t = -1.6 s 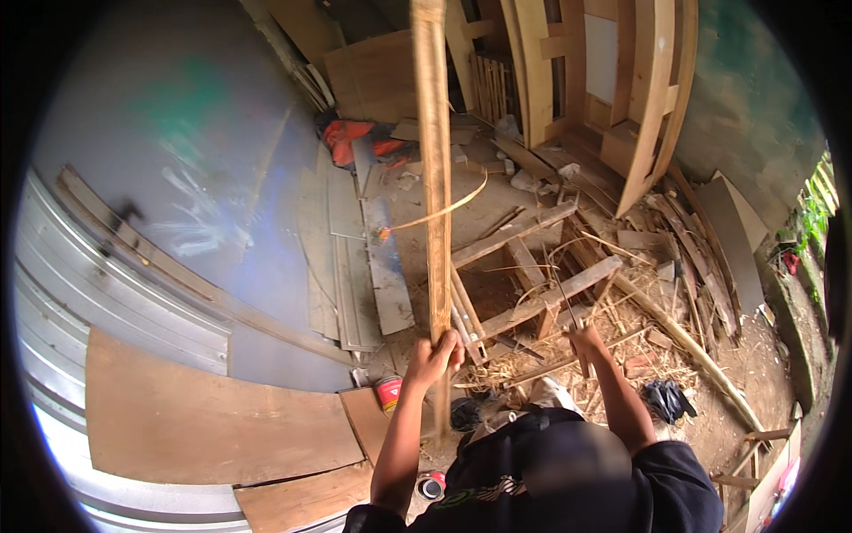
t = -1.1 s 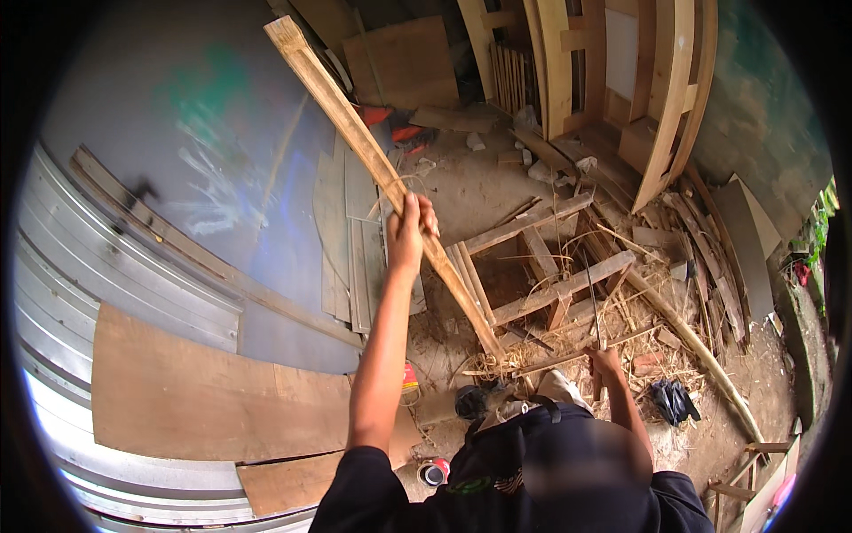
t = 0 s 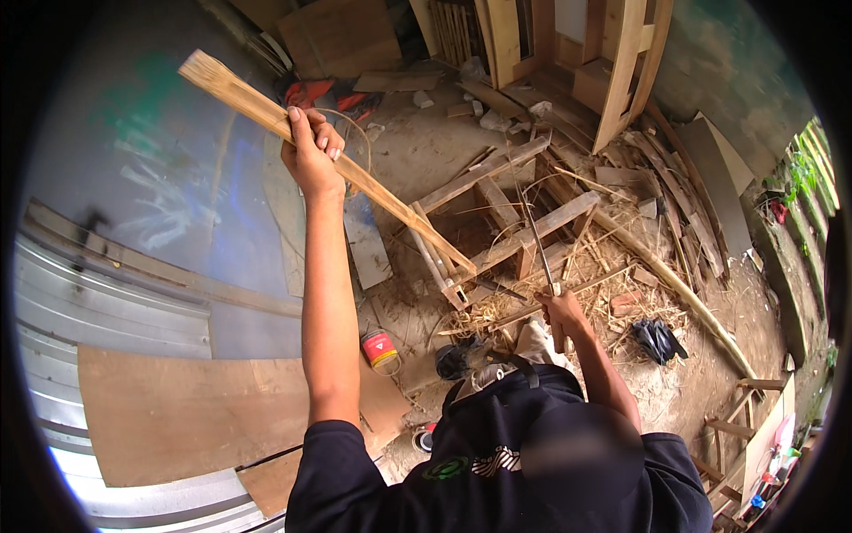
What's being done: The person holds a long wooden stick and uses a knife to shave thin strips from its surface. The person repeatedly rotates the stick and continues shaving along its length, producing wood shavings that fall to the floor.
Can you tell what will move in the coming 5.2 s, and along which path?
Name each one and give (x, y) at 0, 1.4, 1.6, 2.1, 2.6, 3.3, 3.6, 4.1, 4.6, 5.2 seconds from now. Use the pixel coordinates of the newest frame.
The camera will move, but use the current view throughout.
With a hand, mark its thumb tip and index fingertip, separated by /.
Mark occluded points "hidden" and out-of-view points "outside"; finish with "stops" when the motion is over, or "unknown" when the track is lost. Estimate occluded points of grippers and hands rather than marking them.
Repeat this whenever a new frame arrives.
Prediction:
long bamboo stick: (349, 171) (289, 161) (289, 162) (301, 204) (319, 215) (322, 225) (330, 216) (342, 216) (358, 230) (345, 238)
long knife with wooden handle: (545, 264) (395, 186) (355, 175) (360, 261) (405, 272) (430, 280) (467, 282) (446, 268) (425, 266) (464, 274)
left hand: (290, 108)/(319, 123) (174, 88)/(230, 78) (151, 123)/(216, 117) (117, 189)/(181, 168) (130, 168)/(169, 181) (193, 230)/(244, 209) (186, 211)/(244, 193) (232, 219)/(290, 204) (257, 240)/(311, 219) (241, 230)/(286, 225)
right hand: (544, 302)/(534, 298) (401, 228)/(414, 222) (377, 239)/(392, 235) (395, 286)/(405, 296) (431, 291)/(430, 293) (441, 293)/(446, 307) (455, 286)/(457, 304) (450, 270)/(453, 293) (447, 279)/(456, 297) (458, 294)/(466, 302)

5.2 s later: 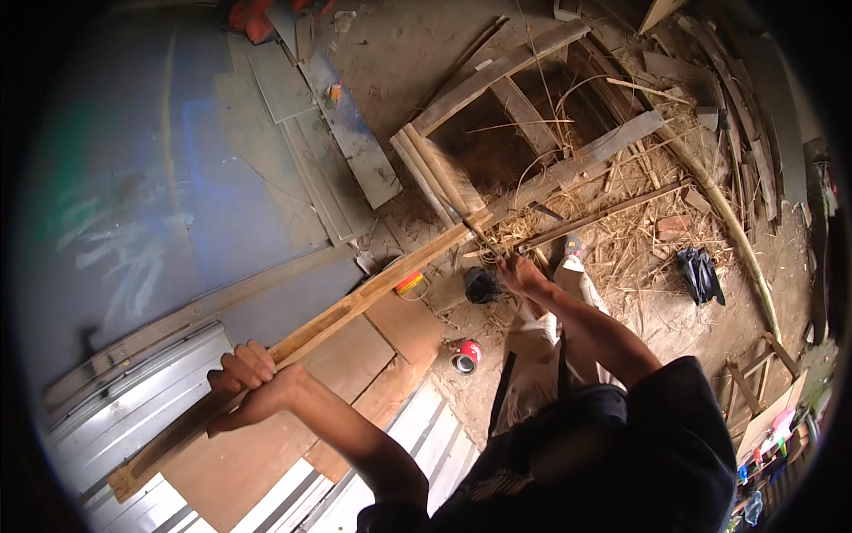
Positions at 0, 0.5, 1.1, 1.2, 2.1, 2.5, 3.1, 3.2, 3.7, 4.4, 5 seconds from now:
long bamboo stick: (309, 336) (305, 306) (287, 292) (284, 309) (247, 266) (338, 310) (430, 353) (435, 342) (479, 313) (474, 325) (264, 324)
long knife with wooden handle: (485, 240) (501, 247) (511, 232) (516, 228) (634, 293) (580, 250) (472, 216) (502, 192) (626, 143) (629, 211) (609, 299)
left hand: (205, 433)/(236, 385) (176, 400)/(210, 356) (177, 378)/(207, 327) (184, 385)/(218, 342) (304, 295)/(333, 270) (323, 319)/(365, 315) (423, 369)/(443, 366) (433, 374)/(449, 373) (441, 391)/(443, 403) (446, 359)/(456, 354) (287, 345)/(313, 319)
right hand: (479, 275)/(489, 275) (511, 256)/(518, 267) (524, 247)/(527, 261) (529, 248)/(537, 254) (629, 317)/(635, 317) (568, 293)/(576, 298) (418, 288)/(438, 266) (436, 266)/(459, 242) (535, 189)/(552, 175) (510, 272)/(524, 230) (578, 323)/(578, 321)

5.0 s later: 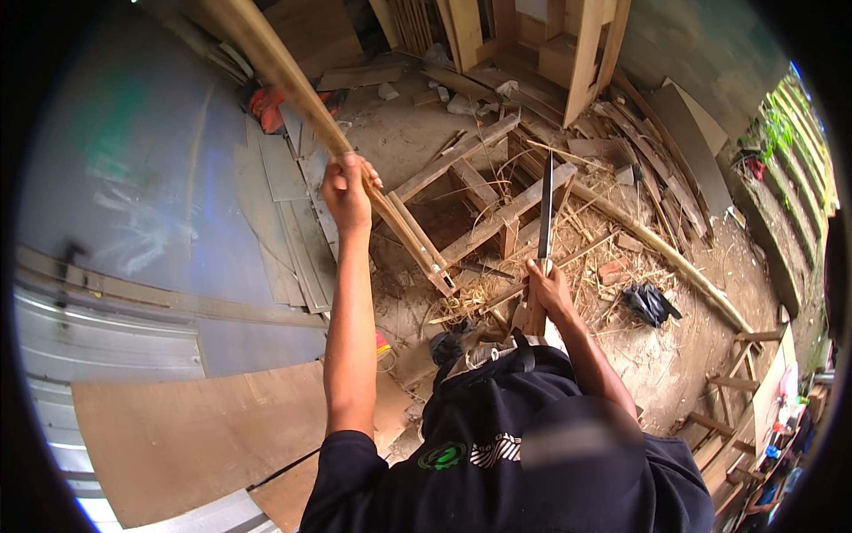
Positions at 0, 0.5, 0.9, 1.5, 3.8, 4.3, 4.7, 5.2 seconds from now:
long bamboo stick: (339, 147) (327, 183) (316, 219) (332, 289) (347, 256) (337, 259) (338, 252) (348, 248)
long knife with wooden handle: (545, 237) (539, 263) (450, 240) (405, 271) (454, 260) (461, 258) (468, 273) (483, 266)
left hand: (350, 156)/(360, 165) (285, 168)/(325, 174) (263, 219)/(300, 209) (242, 331)/(289, 312) (195, 284)/(242, 268) (191, 289)/(238, 267) (194, 278)/(239, 257) (194, 262)/(240, 246)
right hand: (528, 261)/(530, 271) (528, 295)/(528, 301) (463, 279)/(463, 284) (417, 303)/(430, 311) (463, 276)/(469, 272) (475, 271)/(482, 278) (484, 278)/(490, 283) (493, 271)/(495, 277)

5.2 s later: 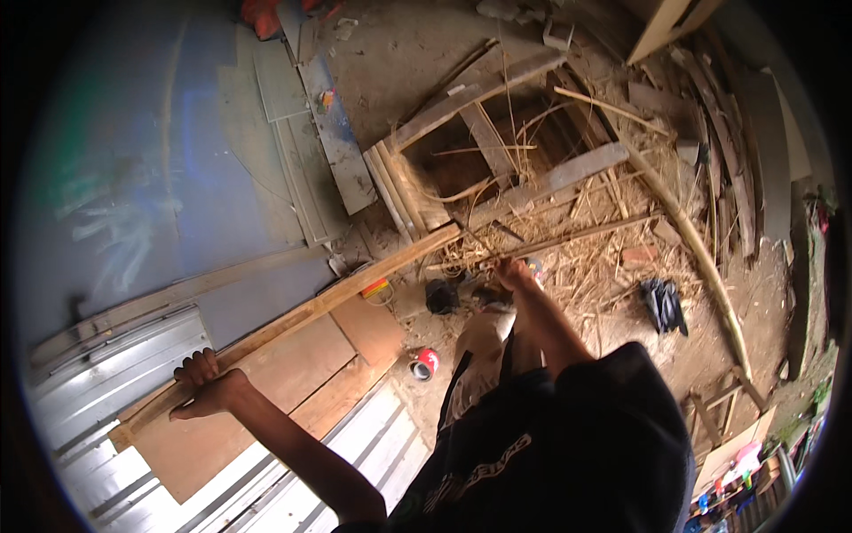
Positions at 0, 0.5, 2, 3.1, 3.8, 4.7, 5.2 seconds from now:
long bamboo stick: (290, 321) (273, 329) (262, 298) (240, 281) (204, 317) (168, 378) (167, 429)
long knife with wooden handle: (482, 245) (304, 318) (506, 258) (480, 237) (496, 262) (282, 335) (118, 445)
left hand: (170, 421)/(191, 379) (166, 422)/(191, 383) (156, 355)/(173, 329) (183, 290)/(192, 278) (193, 336)/(216, 283) (123, 374)/(126, 348) (96, 421)/(99, 391)
right hand: (490, 257)/(494, 259) (373, 331)/(379, 313) (504, 275)/(509, 276) (494, 274)/(506, 272) (488, 308)/(498, 310) (332, 395)/(345, 365) (216, 465)/(183, 451)

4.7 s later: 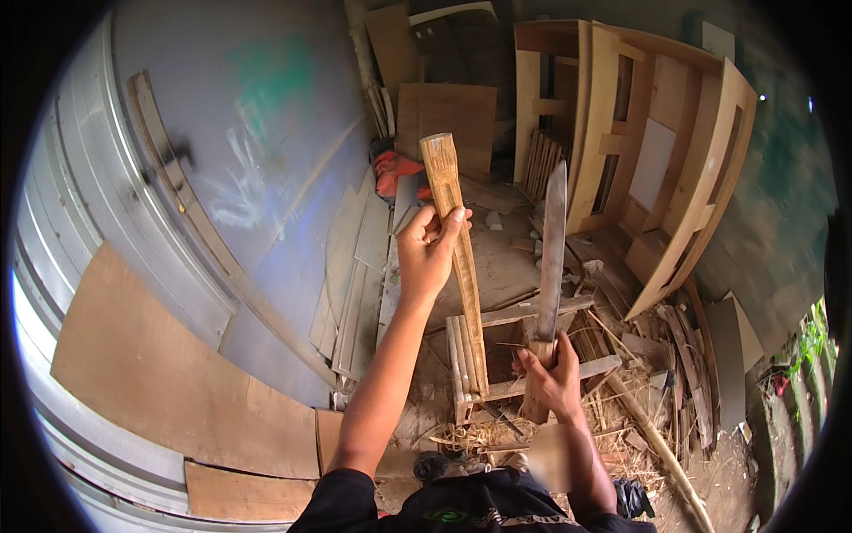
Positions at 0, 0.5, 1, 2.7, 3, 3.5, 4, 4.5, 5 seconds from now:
long bamboo stick: (461, 253) (485, 253) (476, 265) (450, 351) (476, 349) (487, 340) (472, 322) (478, 296) (492, 305)
long knife with wooden handle: (550, 286) (537, 207) (559, 219) (594, 336) (529, 329) (537, 262) (519, 301) (471, 371) (458, 397)
left hand: (460, 212)/(463, 213) (468, 179)/(467, 187) (482, 290)/(496, 308) (441, 410)/(451, 411) (462, 416)/(467, 411) (436, 469)/(444, 474) (440, 432)/(448, 442) (467, 412)/(471, 411) (470, 430)/(463, 423)
right hand: (525, 351)/(537, 339) (511, 294)/(538, 256) (515, 278)/(541, 268) (564, 356)/(569, 354) (501, 353)/(507, 347) (506, 288)/(515, 286) (531, 336)/(545, 324) (502, 387)/(511, 380) (487, 399)/(503, 392)

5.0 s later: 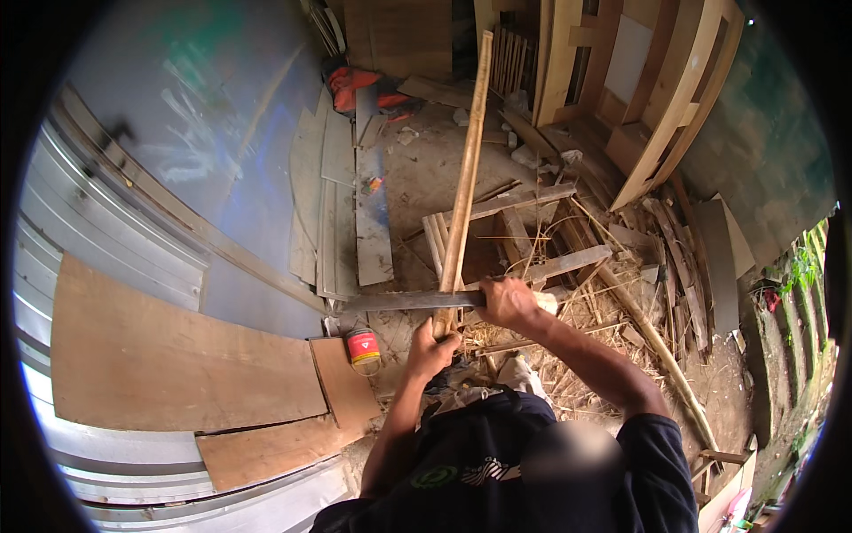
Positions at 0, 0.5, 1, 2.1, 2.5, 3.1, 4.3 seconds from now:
long bamboo stick: (465, 193) (460, 218) (462, 193) (484, 181) (509, 222) (420, 237) (419, 211)
long knife with wooden handle: (442, 300) (490, 228) (452, 283) (485, 248) (569, 150) (518, 238) (475, 272)
left hand: (460, 335)/(452, 328) (467, 354)/(461, 349) (461, 342)/(455, 338) (455, 375)/(448, 364) (440, 394)/(434, 384) (274, 311)/(272, 321) (314, 99)/(315, 105)
right hand: (474, 298)/(490, 289) (502, 242)/(512, 239) (484, 267)/(504, 265) (528, 228)/(540, 219) (585, 186)/(593, 195) (504, 250)/(501, 262) (464, 273)/(456, 280)

